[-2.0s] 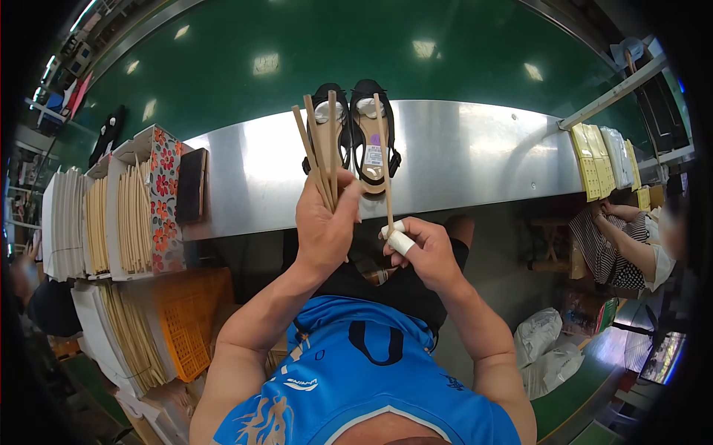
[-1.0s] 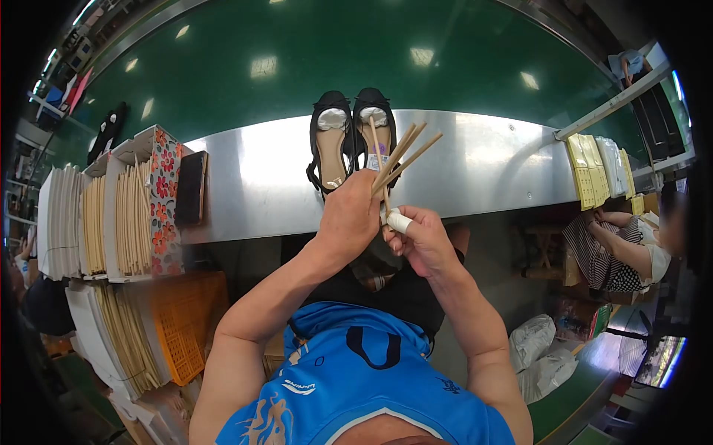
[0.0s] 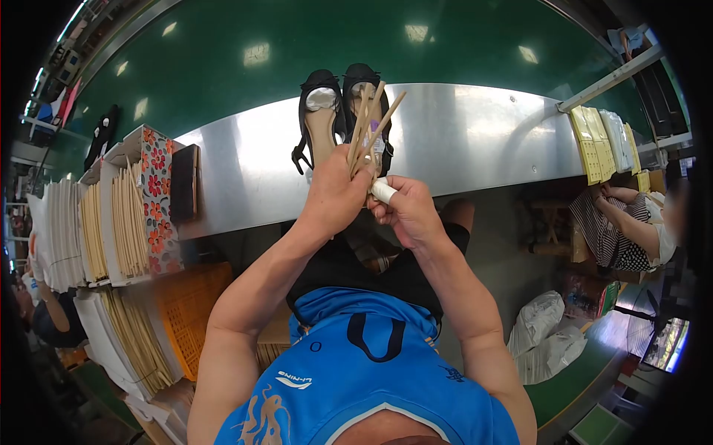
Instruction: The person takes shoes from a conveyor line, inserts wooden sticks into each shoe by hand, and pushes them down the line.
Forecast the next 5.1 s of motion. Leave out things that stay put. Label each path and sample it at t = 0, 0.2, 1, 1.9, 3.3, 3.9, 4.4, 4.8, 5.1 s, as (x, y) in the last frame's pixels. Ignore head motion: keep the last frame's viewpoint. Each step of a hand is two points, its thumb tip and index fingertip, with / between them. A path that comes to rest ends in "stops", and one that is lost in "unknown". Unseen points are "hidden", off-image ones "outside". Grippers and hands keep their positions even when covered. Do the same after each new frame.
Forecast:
bunch of wooden sticks: (365, 136) (363, 135) (365, 142) (339, 163) (344, 171) (343, 178) (321, 190) (294, 157) (337, 164)
left hand: (370, 164)/(363, 157) (376, 166)/(364, 157) (378, 168)/(381, 164) (376, 171)/(381, 164) (378, 170)/(376, 171) (369, 182)/(377, 186) (334, 191)/(360, 194) (304, 172)/(315, 165) (319, 188)/(327, 173)
right hand: (374, 184)/(370, 190) (374, 185)/(370, 191) (390, 179)/(392, 163) (392, 176)/(389, 161) (396, 174)/(399, 150) (401, 195)/(399, 177) (355, 258)/(346, 251) (367, 240)/(358, 238) (365, 234)/(355, 237)

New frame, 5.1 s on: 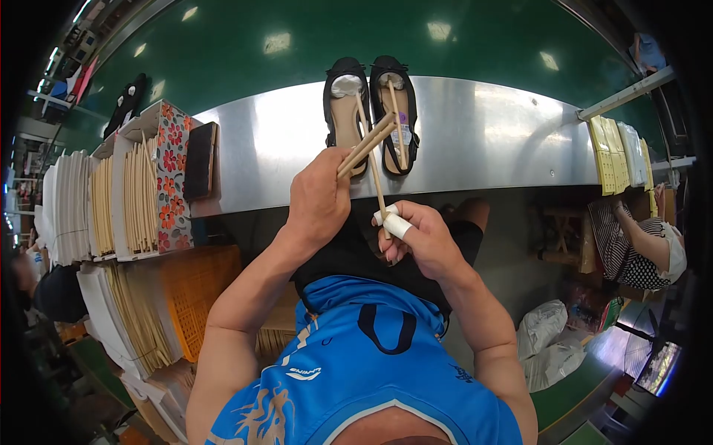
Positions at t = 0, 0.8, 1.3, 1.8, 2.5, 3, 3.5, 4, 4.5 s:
wooden stick: (372, 161) (357, 142) (353, 136) (351, 133) (354, 128) (352, 122) (351, 118) stops
bunch of wooden sticks: (362, 148) (367, 153) (357, 141) (345, 128) (304, 177) (320, 177) (320, 175) (322, 179) (327, 181)
left hand: (342, 172)/(351, 156) (346, 179)/(354, 160) (354, 167)/(351, 153) (359, 159)/(356, 161) (338, 177)/(346, 172) (357, 163)/(358, 156) (362, 165)/(355, 160) (359, 171)/(351, 164) (360, 165)/(367, 161)
right hand: (385, 222)/(374, 224) (372, 197)/(363, 202) (364, 187)/(360, 190) (360, 189)/(355, 192) (371, 177)/(376, 159) (374, 174)/(370, 158) (373, 165)/(368, 151) (376, 172)/(363, 158) (380, 180)/(362, 155)

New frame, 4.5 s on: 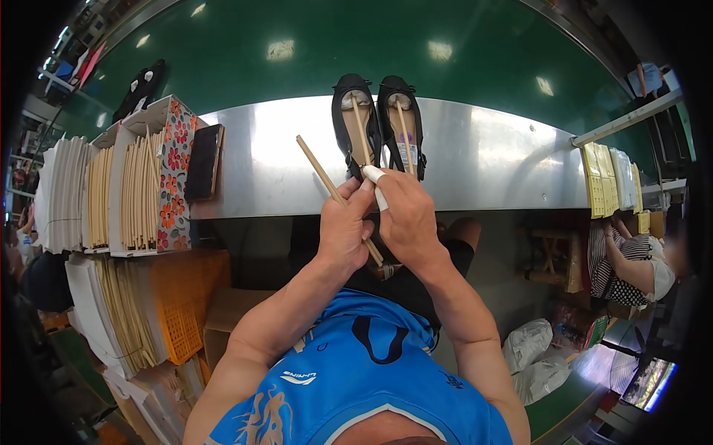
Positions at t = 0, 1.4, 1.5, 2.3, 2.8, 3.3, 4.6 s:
black slingback shoe: (355, 127) (365, 134) (376, 134) (552, 150) (552, 150) hidden hidden
black slingback shoe with label: (400, 128) (406, 118) (417, 118) (574, 151) (574, 151) hidden hidden
black slingback shoe: hidden hidden hidden (110, 98) (110, 98) (140, 88) (400, 151)
black slingback shoe with label: hidden hidden hidden (120, 89) (120, 89) (154, 82) (434, 155)
wooden stick: (404, 136) (409, 115) (421, 115) hidden hidden hidden hidden
wooden stick: (362, 133) (373, 150) (381, 133) hidden hidden hidden hidden
bunch of wooden sticks: (334, 194) (348, 198) (341, 195) (322, 139) (152, 17) (137, 75) (389, 125)
left hand: (369, 181)/(374, 177) (379, 195)/(385, 193) (371, 196)/(376, 194) (337, 156)/(353, 160) (155, 33)/(160, 32) (132, 92)/(129, 92) (380, 144)/(376, 134)
right hand: (387, 197)/(372, 172) (386, 146)/(389, 134) (400, 142)/(403, 132) (498, 144)/(497, 128) (409, 165)/(405, 154) (398, 172)/(397, 160) (440, 149)/(447, 129)

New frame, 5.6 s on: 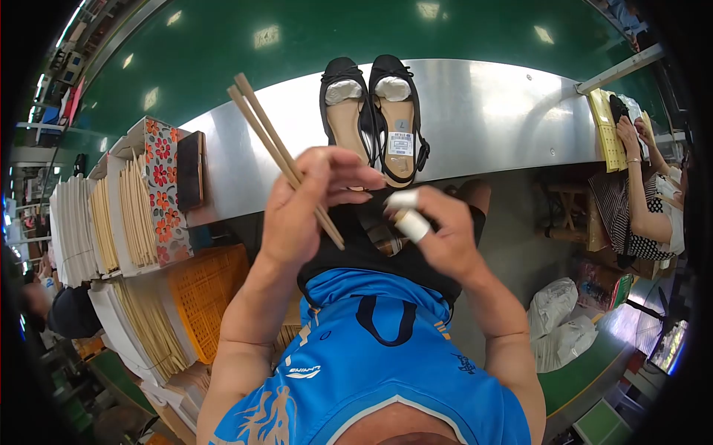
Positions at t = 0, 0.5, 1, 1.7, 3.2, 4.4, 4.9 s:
bunch of wooden sticks: (284, 161) (364, 172) hidden hidden hidden hidden hidden
wooden stick: hidden hidden (408, 150) hidden (401, 138) (401, 125) (399, 126)
wooden stick: hidden hidden (424, 169) (421, 167) (387, 141) (362, 171) (365, 177)
left hand: (314, 153)/(353, 156) (386, 168)/(416, 178) (398, 191)/(407, 165) (403, 177)/(405, 161) (410, 170)/(401, 158) (401, 177)/(402, 167) (401, 178)/(400, 168)
right hand: (402, 217)/(395, 202) (394, 252)/(389, 246) (421, 222)/(409, 223) unknown

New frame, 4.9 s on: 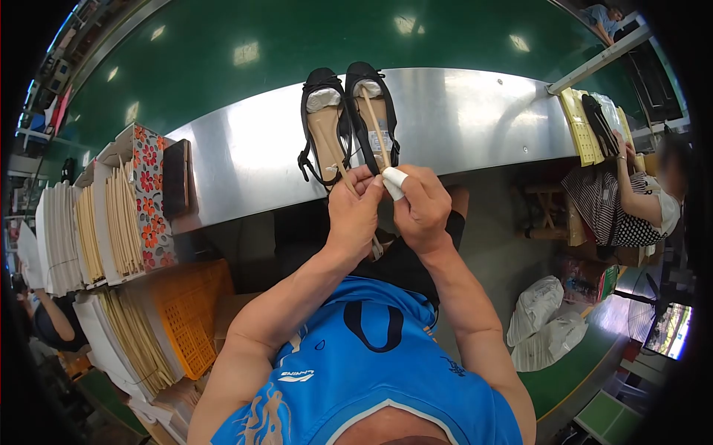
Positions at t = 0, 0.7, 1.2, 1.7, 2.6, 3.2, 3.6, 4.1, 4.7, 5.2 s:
wooden stick: (345, 178) (348, 195) (351, 196) (351, 216) (343, 166) (335, 150) (332, 146) (331, 142) stops
left hand: (380, 177)/(378, 169) (378, 174)/(378, 170) (378, 176)/(382, 173) (366, 191)/(378, 193) (333, 181)/(337, 175) (330, 186)/(331, 159) (336, 182)/(330, 162) (343, 173)/(331, 162) (338, 170)/(336, 163) (330, 177)/(340, 178)
right hand: (396, 181)/(392, 170) (403, 174)/(408, 152) (400, 177)/(399, 159) (407, 204)/(405, 191) (364, 238)/(354, 242) (351, 204)/(342, 212) (348, 199)/(342, 206) (346, 199)/(341, 206) (348, 194)/(348, 180) (349, 194)/(348, 173)

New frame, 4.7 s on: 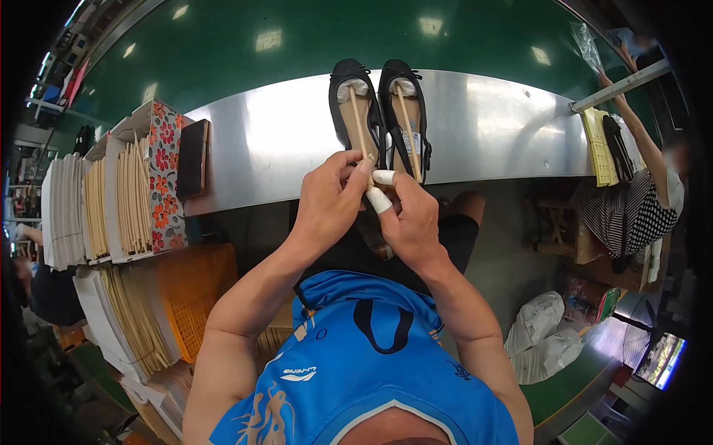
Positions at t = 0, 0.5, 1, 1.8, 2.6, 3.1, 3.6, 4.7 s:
black slingback shoe: (355, 117) (356, 118) (356, 117) (355, 116) (357, 118) (360, 127) (359, 164) (420, 135)
black slingback shoe with label: (403, 120) (403, 120) (403, 120) (403, 120) (403, 120) (405, 102) (391, 127) (462, 115)
wooden stick: (409, 132) (409, 132) (409, 132) (409, 132) (409, 132) (403, 97) (382, 123) hidden
wooden stick: (360, 130) (363, 132) (363, 127) (359, 125) (360, 131) (377, 140) (369, 159) (439, 138)
left hand: (369, 167)/(365, 159) (359, 172)/(368, 174) (365, 174)/(367, 166) (366, 180)/(370, 169) (359, 179)/(365, 173) (414, 211)/(405, 189) (335, 78)/(337, 67) (339, 78)/(339, 69)
right hand: (376, 192)/(378, 177) (377, 192)/(378, 171) (385, 182)/(381, 166) (384, 192)/(374, 170) (376, 200)/(374, 179) (405, 132)/(401, 115) (401, 147)/(392, 140) (463, 139)/(460, 131)

